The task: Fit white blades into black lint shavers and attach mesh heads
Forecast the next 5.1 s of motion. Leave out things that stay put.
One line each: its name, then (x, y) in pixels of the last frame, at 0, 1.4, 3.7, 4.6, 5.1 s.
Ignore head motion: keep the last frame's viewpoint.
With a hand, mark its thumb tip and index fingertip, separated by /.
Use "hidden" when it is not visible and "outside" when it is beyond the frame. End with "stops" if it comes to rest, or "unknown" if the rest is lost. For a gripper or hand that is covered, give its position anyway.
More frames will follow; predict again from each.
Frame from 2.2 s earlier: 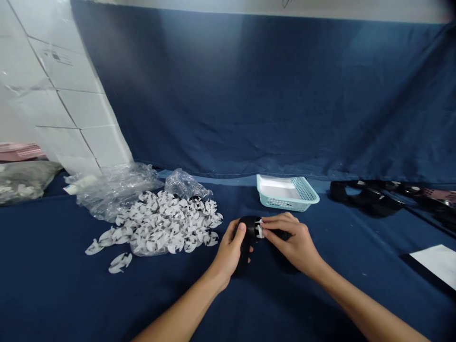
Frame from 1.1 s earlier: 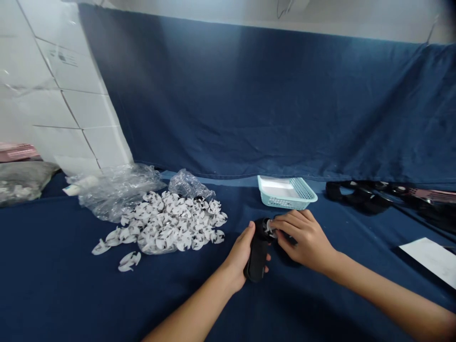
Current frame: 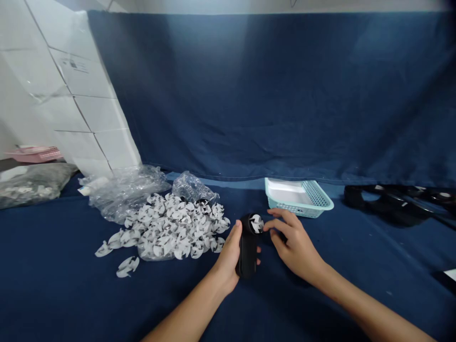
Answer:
black lint shaver: (248, 247) (252, 257) (249, 253) (249, 266) (237, 259)
white shaver blade: (256, 223) (260, 231) (255, 242) (250, 238) (237, 229)
left hand: (241, 221)/(255, 231) (241, 226)/(258, 237) (259, 238)/(253, 241) (251, 229)/(251, 234) (239, 225)/(238, 225)
right hand: (275, 231)/(264, 230) (274, 209)/(266, 210) (88, 328)/(90, 312) (85, 335)/(83, 314) (192, 191)/(196, 187)

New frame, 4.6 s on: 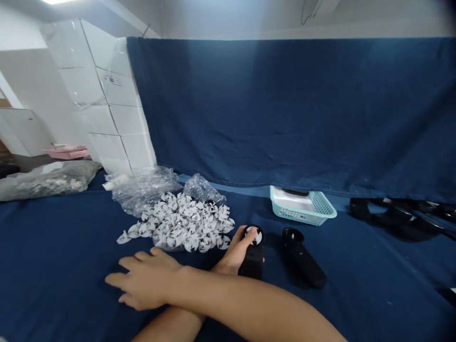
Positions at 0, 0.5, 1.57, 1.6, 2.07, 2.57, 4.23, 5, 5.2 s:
black lint shaver: (252, 260) (242, 254) (242, 264) (242, 264) (242, 264) (241, 265) (241, 262) (250, 255) (255, 253)
white shaver blade: (254, 236) (243, 228) (248, 233) (248, 232) (249, 234) (249, 234) (248, 232) (251, 229) (255, 228)
round mesh head: hidden hidden (203, 198) (202, 200) (194, 205) (198, 205) (221, 180) (270, 227) (271, 230)
round mesh head: hidden hidden hidden hidden hidden hidden (229, 181) (282, 233) (281, 235)
left hand: (256, 227)/(256, 232) (245, 223)/(243, 224) (257, 235)/(248, 233) (257, 235)/(248, 233) (258, 238)/(249, 234) (257, 239)/(249, 235) (255, 234)/(249, 232) (244, 220)/(257, 230) (247, 225)/(261, 229)
right hand: (116, 301)/(113, 284) (203, 191)/(206, 188) (199, 204)/(198, 201) (198, 205)/(197, 202) (200, 217)/(186, 204) (196, 210)/(193, 204) (225, 192)/(217, 174) (272, 240)/(265, 215) (273, 243)/(262, 218)

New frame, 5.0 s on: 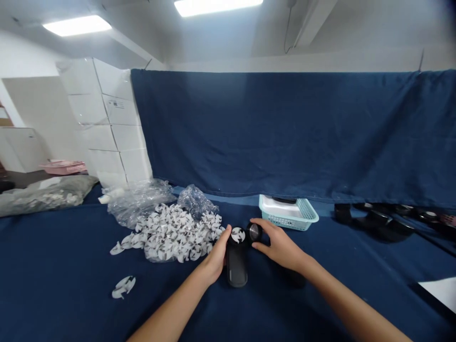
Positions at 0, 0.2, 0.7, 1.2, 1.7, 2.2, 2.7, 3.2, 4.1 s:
black lint shaver: (237, 259) (242, 257) (239, 258) (240, 265) (240, 246) stops
round mesh head: (254, 232) (255, 234) (251, 234) (252, 241) (252, 235) (252, 236) (250, 231) (252, 234) (254, 234)
round mesh head: (264, 237) (263, 239) hidden hidden hidden hidden hidden hidden (255, 241)
left hand: (231, 226)/(244, 236) (234, 231)/(248, 234) (240, 232)/(244, 230) (237, 231)/(249, 246) (241, 235)/(238, 227) (242, 238)/(237, 227) (235, 230)/(232, 226) (241, 232)/(238, 225) (243, 239)/(238, 226)
right hand: (256, 244)/(250, 220) (257, 246)/(247, 223) (255, 247)/(244, 223) (258, 249)/(242, 231) (251, 228)/(254, 241) (251, 227)/(249, 238) (256, 223)/(252, 229) (259, 218)/(252, 209) (250, 243)/(247, 223)

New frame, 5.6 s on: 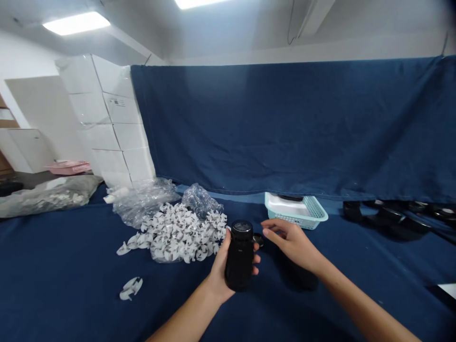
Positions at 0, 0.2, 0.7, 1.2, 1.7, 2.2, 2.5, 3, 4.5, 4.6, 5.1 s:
black lint shaver: (239, 259) (240, 277) (222, 261) (223, 248) (222, 225) (220, 219) (202, 215) (185, 223) (193, 217) (190, 220) (169, 231)
round mesh head: (242, 228) (254, 246) (245, 244) (236, 225) (236, 209) (239, 204) (236, 220) (232, 234) (226, 218) (225, 221) (214, 227)
left hand: (230, 228)/(255, 239) (233, 234)/(258, 269) (233, 233)/(258, 265) (226, 229)/(248, 240) (223, 227)/(246, 233) (226, 227)/(239, 226) (208, 237)/(205, 217) (186, 246)/(191, 249) (205, 247)/(194, 225) (201, 251)/(192, 227) (186, 261)/(177, 234)
right hand: (265, 230)/(261, 224) (254, 268)/(245, 222) (243, 278)/(225, 242) (234, 235)/(229, 216) (243, 204)/(240, 193) (254, 252)/(247, 233) (255, 250)/(246, 237) (255, 251)/(244, 230) (253, 250)/(245, 231) stops

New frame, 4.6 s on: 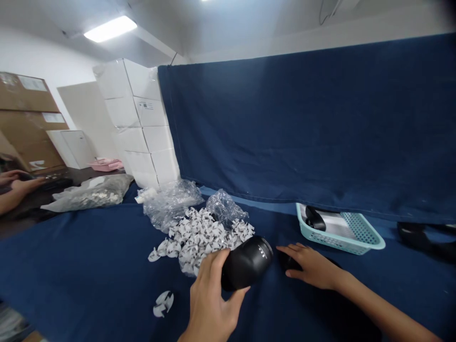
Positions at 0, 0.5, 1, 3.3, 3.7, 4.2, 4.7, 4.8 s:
black lint shaver: (244, 265) (221, 281) (157, 283) (65, 226) hidden hidden hidden hidden
round mesh head: (266, 246) (254, 253) (189, 238) hidden hidden hidden hidden hidden
black lint shaver: (313, 292) (313, 292) (313, 292) (351, 307) (339, 335) outside stops
white shaver blade: hidden hidden hidden hidden (274, 227) (321, 280) (329, 287) (330, 288)
left hand: (240, 280)/(230, 252) (225, 293)/(213, 258) (176, 273)/(184, 265) (249, 222)/(246, 216) (272, 223)/(269, 225) (315, 272)/(312, 275) (326, 276)/(320, 277) (327, 276)/(323, 279)
right hand: (288, 273)/(277, 248) (286, 272)/(276, 249) (285, 273)/(277, 249) (332, 289)/(320, 255) (321, 314)/(314, 265) (337, 285)/(325, 278) (347, 293)/(337, 287) (347, 295)/(339, 289)

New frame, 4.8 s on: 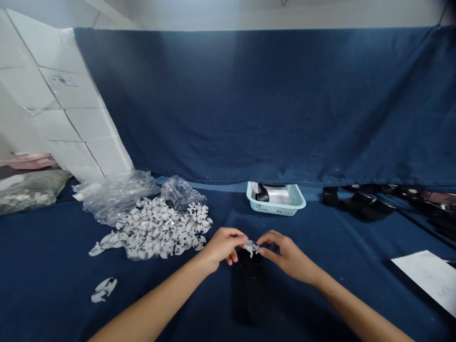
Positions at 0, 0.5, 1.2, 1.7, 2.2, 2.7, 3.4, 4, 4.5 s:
black lint shaver: (252, 288) (252, 288) (252, 288) (253, 288) (251, 287) (250, 290) (251, 294) (251, 269) (250, 267)
white shaver blade: (251, 247) (253, 251) (254, 252) (254, 249) (252, 250) (251, 255) (250, 260) stops
left hand: (249, 238)/(249, 242) (252, 247)/(252, 243) (249, 248)/(252, 243) (254, 273)/(253, 239) (252, 273)/(253, 238) (251, 275)/(249, 237) (251, 282)/(251, 248) (251, 280)/(253, 259) (253, 270)/(257, 261)
right hand: (261, 249)/(257, 246) (261, 251)/(257, 249) (259, 248)/(255, 254) (259, 243)/(259, 251) (256, 247)/(256, 252) (257, 248)/(253, 251) (224, 210)/(220, 211) (170, 207)/(170, 202) (166, 212)/(164, 208)

